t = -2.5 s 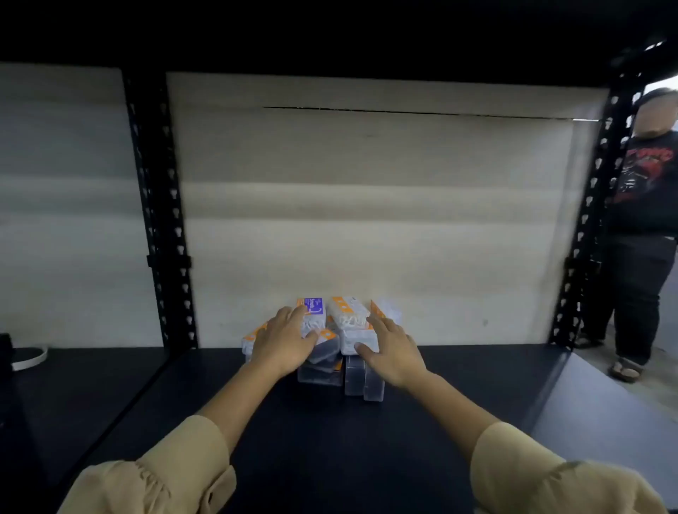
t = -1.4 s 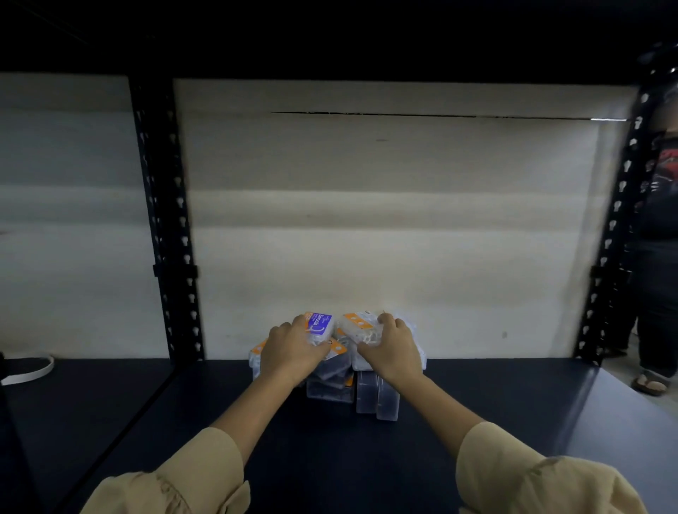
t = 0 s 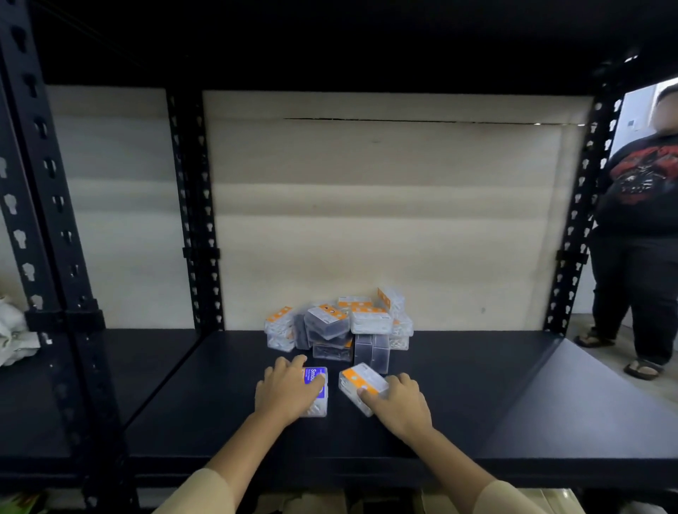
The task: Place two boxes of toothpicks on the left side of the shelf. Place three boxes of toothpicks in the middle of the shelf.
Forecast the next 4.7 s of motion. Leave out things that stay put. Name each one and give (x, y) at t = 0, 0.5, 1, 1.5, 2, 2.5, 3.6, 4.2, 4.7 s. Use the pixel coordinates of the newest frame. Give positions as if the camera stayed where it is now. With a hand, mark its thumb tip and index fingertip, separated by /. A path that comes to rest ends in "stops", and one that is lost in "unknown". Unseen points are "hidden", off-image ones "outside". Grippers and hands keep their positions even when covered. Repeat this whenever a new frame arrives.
purple Smooth toothpick box: (314, 391) (312, 394) (318, 397) (319, 389) (294, 385) (281, 390) (204, 400) (206, 394) (206, 394)
blue Round toothpick box: (362, 386) (380, 376) (390, 388) (386, 377) (390, 387) (390, 389) (276, 399) (293, 393) (293, 393)
left hand: (321, 371)/(305, 352) (330, 386)/(307, 355) (324, 378)/(301, 369) (337, 398)/(312, 351) (304, 382)/(309, 347) (277, 394)/(281, 364) (209, 393)/(236, 373) (264, 356)/(279, 336) (358, 329)/(363, 300)
right hand: (362, 386)/(383, 379) (391, 390)/(391, 366) (394, 379)/(406, 360) (381, 392)/(398, 366) (400, 387)/(398, 370) (389, 380)/(385, 351) (282, 392)/(274, 365) (309, 362)/(306, 346) (373, 353)/(382, 333)

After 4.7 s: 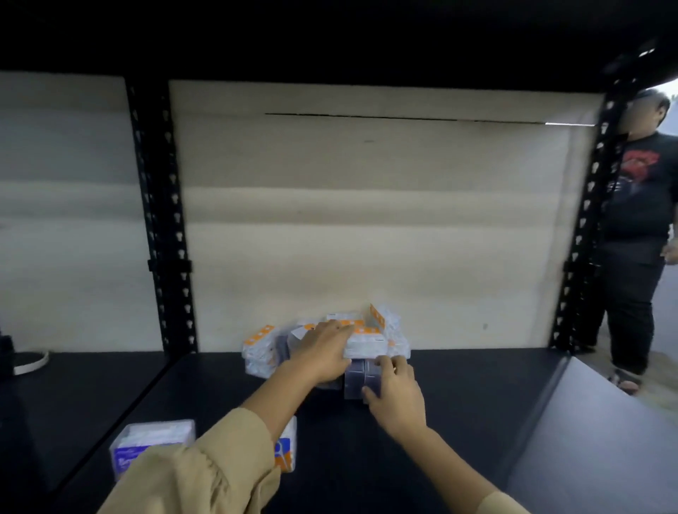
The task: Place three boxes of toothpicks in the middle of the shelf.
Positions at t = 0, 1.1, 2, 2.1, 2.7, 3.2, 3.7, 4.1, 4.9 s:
black Charcoal toothpick box: (373, 379) (426, 404) (437, 398) (437, 398) (437, 398) (431, 409) (423, 422) (359, 439) (334, 445)
purple Smooth toothpick box: (364, 343) (384, 382) (406, 451) (408, 449) (409, 455) (365, 434) (317, 419) (220, 410) (148, 427)
left hand: (349, 356)/(354, 320) (378, 376)/(388, 341) (368, 406)/(392, 386) (359, 398)/(386, 383) (399, 434)/(415, 408) (359, 413)/(377, 396) (317, 395)/(339, 382) (213, 393)/(243, 379) (149, 410)/(189, 407)
right hand: (366, 384)/(376, 359) (437, 403)/(441, 389) (395, 442)/(403, 419) (405, 442)/(406, 415) (420, 420)/(415, 411) (443, 400)/(434, 380) (434, 413)/(417, 394) (367, 429)/(349, 410) (342, 435)/(323, 416)

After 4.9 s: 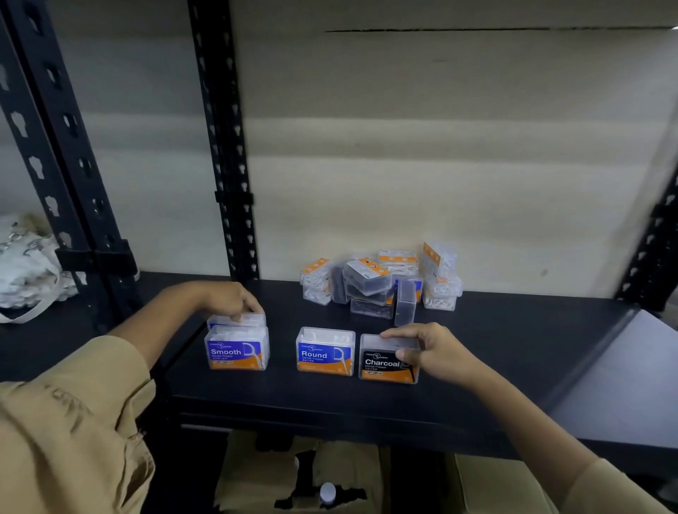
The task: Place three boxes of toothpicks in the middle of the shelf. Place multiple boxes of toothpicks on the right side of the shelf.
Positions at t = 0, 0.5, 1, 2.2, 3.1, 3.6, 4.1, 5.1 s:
black Charcoal toothpick box: (389, 359) (388, 361) (404, 363) (429, 360) stops
black Charcoal toothpick box: (405, 302) (405, 302) (405, 302) (408, 301) (424, 319) (434, 328) (435, 331) (424, 333)
black Charcoal toothpick box: (368, 274) (368, 274) (368, 274) (374, 280) (362, 293) (357, 320) (381, 319) (421, 318)
left hand: (230, 316)/(261, 318) (231, 321)/(267, 327) (318, 332)/(328, 310) (350, 283)/(386, 254) (354, 296)/(355, 272) (341, 317)/(343, 305) (362, 314)/(372, 300) (418, 336)/(426, 304)
right hand: (398, 351)/(380, 334) (397, 351)/(379, 333) (412, 353)/(394, 335) (410, 304)/(399, 283) (450, 320)/(444, 310) (463, 320)/(450, 313) (467, 328)/(454, 322) (421, 372)/(417, 338)

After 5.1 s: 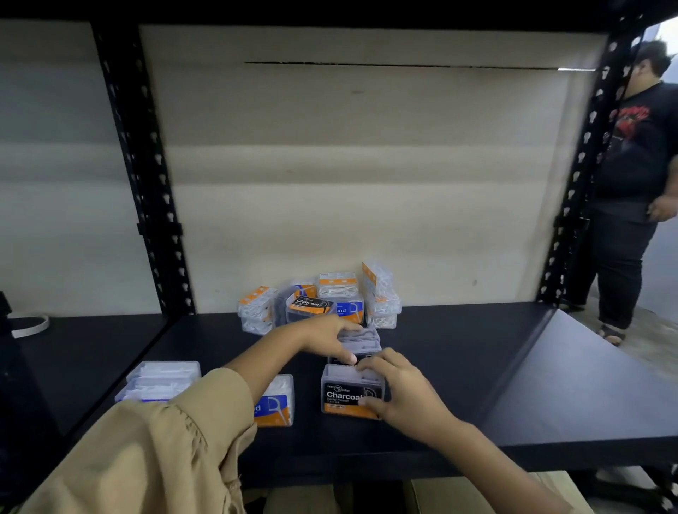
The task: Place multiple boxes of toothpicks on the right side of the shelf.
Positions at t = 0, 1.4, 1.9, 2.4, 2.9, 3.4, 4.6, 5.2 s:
black Charcoal toothpick box: (309, 307) (309, 307) (301, 301) (334, 291) (402, 320) (427, 347) (423, 345) (422, 351)
black Charcoal toothpick box: (283, 305) (283, 305) (277, 292) (279, 287) (316, 337) (294, 355) (359, 322) (358, 329)
left hand: (355, 360)/(364, 326) (283, 288)/(288, 281) (289, 298)/(279, 290) (292, 287)/(283, 268) (326, 347)/(327, 315) (294, 361)/(305, 330) (351, 318)/(362, 302) (349, 310)/(358, 310)
right hand: (357, 399)/(353, 364) (339, 309)/(337, 302) (315, 322)/(322, 301) (349, 315)/(353, 286) (409, 335)/(420, 313) (435, 359)/(442, 333) (435, 347)/(428, 326) (430, 337)/(423, 319)

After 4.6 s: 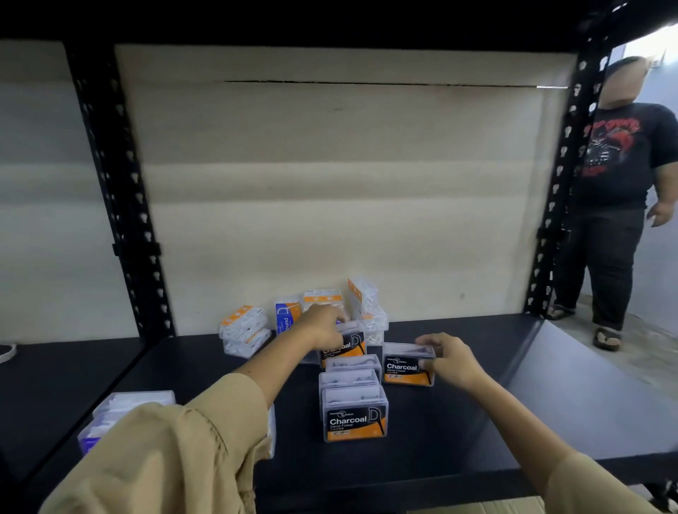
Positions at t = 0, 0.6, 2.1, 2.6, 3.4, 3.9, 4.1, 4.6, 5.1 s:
black Charcoal toothpick box: (311, 357) (311, 357) (295, 346) (309, 328) (394, 351) (434, 404) (428, 410) (420, 415) (402, 396)
left hand: (336, 338)/(347, 320) (334, 329)/(343, 328) (294, 349)/(292, 329) (302, 328)/(306, 303) (291, 415)/(290, 367) (284, 425)/(287, 373) (286, 424)/(287, 371) (285, 420)/(288, 369) (316, 329)/(315, 303)
right hand: (423, 365)/(416, 343) (417, 355)/(409, 337) (349, 342)/(339, 336) (332, 326)/(328, 293) (410, 350)/(410, 321) (448, 405)/(446, 375) (441, 409)/(439, 377) (434, 406)/(434, 375) (378, 320)/(379, 302)

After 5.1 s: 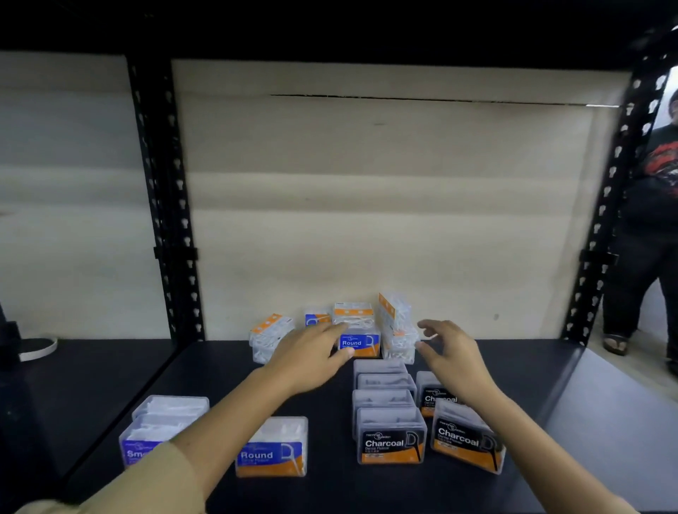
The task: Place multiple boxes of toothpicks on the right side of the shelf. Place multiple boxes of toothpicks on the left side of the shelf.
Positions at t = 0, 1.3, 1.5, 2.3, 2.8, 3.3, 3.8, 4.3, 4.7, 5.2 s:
purple Smooth toothpick box: (394, 311) (384, 320) (364, 320) (278, 370) (278, 370) (276, 371) (273, 372) (242, 378) (227, 382) (199, 393)
purple Smooth toothpick box: (400, 337) (413, 337) (407, 326) (323, 356) (318, 378) (322, 391) (319, 393) (309, 382) (301, 380) (239, 374)
left hand: (354, 345)/(351, 317) (377, 315)/(377, 297) (358, 316)/(355, 295) (273, 369)/(277, 346) (273, 367)/(275, 343) (270, 369)/(276, 343) (266, 371)/(274, 346) (228, 375)/(244, 355) (223, 372)/(243, 358) (186, 381)/(210, 367)
right hand: (417, 339)/(417, 320) (427, 338)/(431, 338) (425, 333)/(427, 332) (350, 353)/(332, 337) (331, 352)/(320, 360) (306, 381)/(297, 358) (301, 393)/(293, 364) (317, 385)/(311, 342) (308, 379)/(311, 361) (257, 371)/(253, 354)

